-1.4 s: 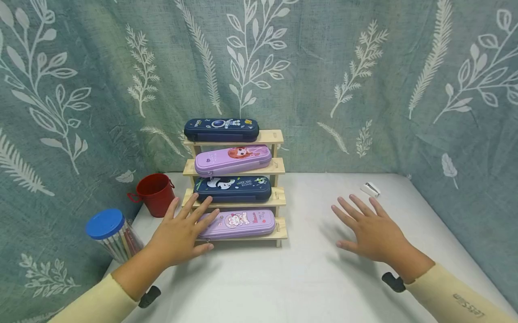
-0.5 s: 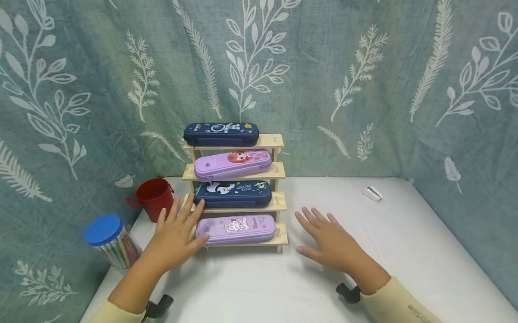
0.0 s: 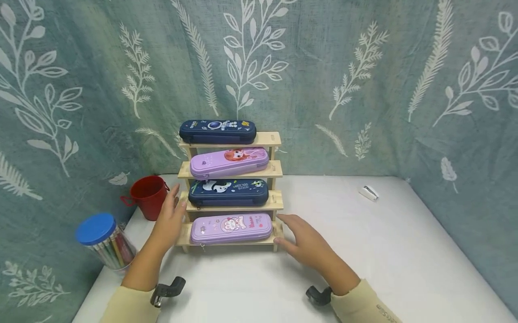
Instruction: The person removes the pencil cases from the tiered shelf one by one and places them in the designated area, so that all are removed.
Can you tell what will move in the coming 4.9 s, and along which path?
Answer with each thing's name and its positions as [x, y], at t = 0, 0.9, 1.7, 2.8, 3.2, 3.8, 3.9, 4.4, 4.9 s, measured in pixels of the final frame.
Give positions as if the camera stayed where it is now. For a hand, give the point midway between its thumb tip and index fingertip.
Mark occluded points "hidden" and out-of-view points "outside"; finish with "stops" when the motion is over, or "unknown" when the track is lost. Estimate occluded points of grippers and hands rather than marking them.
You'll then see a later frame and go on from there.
lilac pencil case with white bunny: [231, 227] [231, 229] [233, 230] [267, 232] [285, 233] [315, 242] [318, 242] [329, 236] [326, 220]
right hand: [282, 224] [265, 225] [265, 228] [297, 228] [315, 232] [344, 241] [347, 241] [356, 235] [351, 220]

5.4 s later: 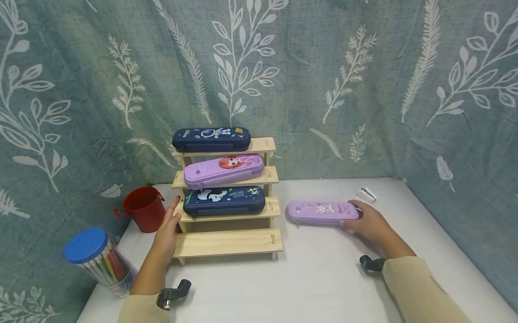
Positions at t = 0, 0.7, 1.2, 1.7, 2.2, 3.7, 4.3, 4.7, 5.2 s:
navy pencil case with panda: [224, 200] [224, 200] [224, 200] [224, 200] [224, 200] [223, 198] [226, 202] [227, 204] [239, 206]
right hand: [347, 209] [353, 204] [353, 201] [299, 202] [266, 204] [254, 196] [257, 197] [259, 199] [270, 201]

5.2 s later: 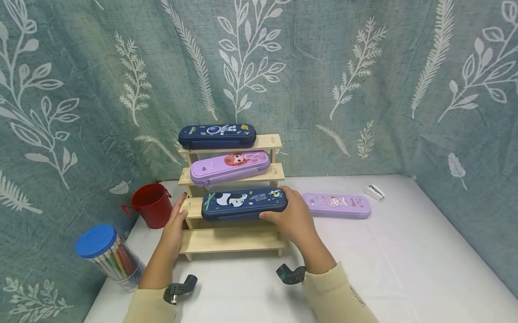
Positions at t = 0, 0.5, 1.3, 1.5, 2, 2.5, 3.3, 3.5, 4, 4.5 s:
navy pencil case with panda: [244, 203] [270, 202] [306, 200] [314, 200] [330, 207] [339, 222] stops
right hand: [276, 198] [299, 197] [335, 198] [341, 198] [356, 204] [364, 218] [369, 219] [370, 218] [371, 218] [371, 213]

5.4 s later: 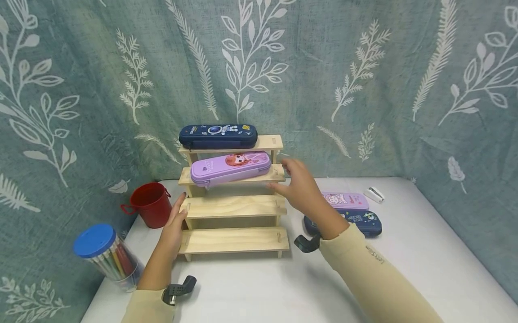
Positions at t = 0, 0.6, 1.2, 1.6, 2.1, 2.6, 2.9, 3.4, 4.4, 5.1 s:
purple pencil case with red-haired girl: [231, 168] [230, 169] [228, 169] [227, 171] [227, 172] [228, 173] [234, 177] [245, 183] [277, 203] [304, 214]
right hand: [279, 171] [264, 167] [260, 167] [258, 166] [258, 167] [260, 170] [267, 173] [278, 182] [307, 201] [335, 210]

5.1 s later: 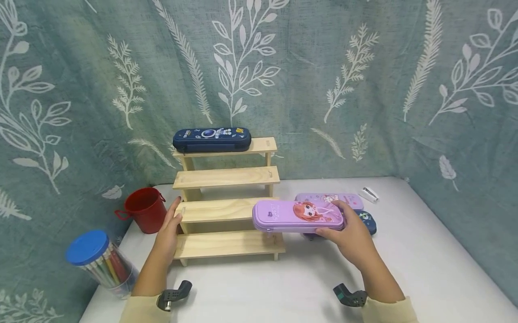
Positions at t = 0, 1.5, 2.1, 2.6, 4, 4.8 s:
purple pencil case with red-haired girl: [299, 215] [336, 238] [344, 247] [343, 245] [338, 241] [363, 241]
right hand: [329, 211] [364, 235] [370, 241] [369, 240] [357, 222] [277, 169]

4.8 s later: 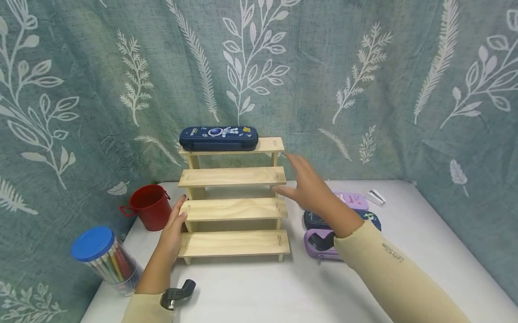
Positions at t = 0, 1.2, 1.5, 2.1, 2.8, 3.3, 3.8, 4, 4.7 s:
navy pencil case with astronaut: [219, 138] [219, 138] [219, 138] [220, 139] [234, 153] [252, 174] [280, 199] [291, 203] [316, 215]
right hand: [284, 170] [251, 138] [251, 136] [251, 139] [268, 153] [286, 175] [313, 198] [324, 202] [348, 213]

